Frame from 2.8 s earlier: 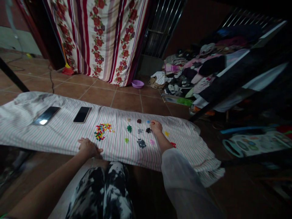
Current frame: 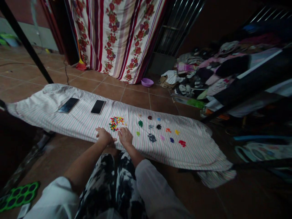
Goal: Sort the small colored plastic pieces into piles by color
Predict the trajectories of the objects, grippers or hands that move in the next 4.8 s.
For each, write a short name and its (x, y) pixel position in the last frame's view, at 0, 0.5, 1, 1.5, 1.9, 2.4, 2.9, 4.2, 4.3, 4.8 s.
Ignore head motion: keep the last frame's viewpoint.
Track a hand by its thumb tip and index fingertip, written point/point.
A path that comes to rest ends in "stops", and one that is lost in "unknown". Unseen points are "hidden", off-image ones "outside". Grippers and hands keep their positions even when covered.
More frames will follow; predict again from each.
small white plastic piece: hidden (121, 130) (122, 130) (128, 131) (140, 127) (162, 124) (171, 122) hidden hidden hidden
right hand: (119, 131)/(119, 130) (122, 133)/(121, 131) (123, 134)/(121, 131) (130, 133)/(127, 131) (141, 130)/(138, 127) (163, 126)/(160, 123) (173, 124)/(169, 121) (168, 119)/(165, 116) (160, 118)/(157, 115) (125, 128)/(122, 125)

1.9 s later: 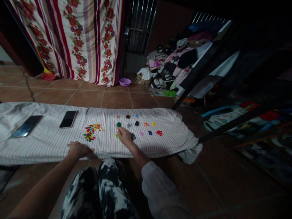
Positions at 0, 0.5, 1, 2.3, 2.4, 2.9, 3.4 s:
small white plastic piece: (117, 129) (139, 120) (147, 116) hidden hidden hidden hidden
right hand: (119, 131)/(116, 129) (139, 122)/(137, 120) (149, 117)/(146, 116) (143, 114)/(141, 112) (135, 115)/(133, 113) (102, 134)/(99, 132) (96, 136)/(95, 134)

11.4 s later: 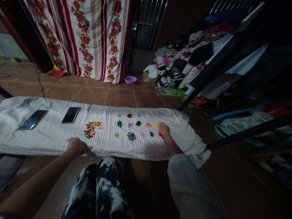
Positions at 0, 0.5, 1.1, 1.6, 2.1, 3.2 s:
right hand: (160, 128)/(158, 124) (157, 122)/(154, 119) (111, 127)/(108, 125) (101, 130)/(101, 126) (100, 129)/(100, 128) (103, 131)/(103, 130)

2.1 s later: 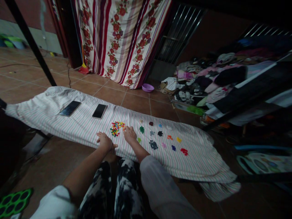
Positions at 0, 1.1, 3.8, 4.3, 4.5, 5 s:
right hand: (124, 131)/(124, 130) (128, 133)/(127, 133) (143, 137)/(140, 134) (126, 133)/(125, 130) stops

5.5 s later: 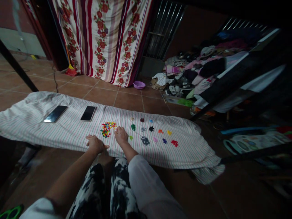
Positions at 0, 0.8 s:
small pale plastic piece: (115, 130) (126, 131)
right hand: (115, 131)/(117, 130) (127, 134)/(126, 132)

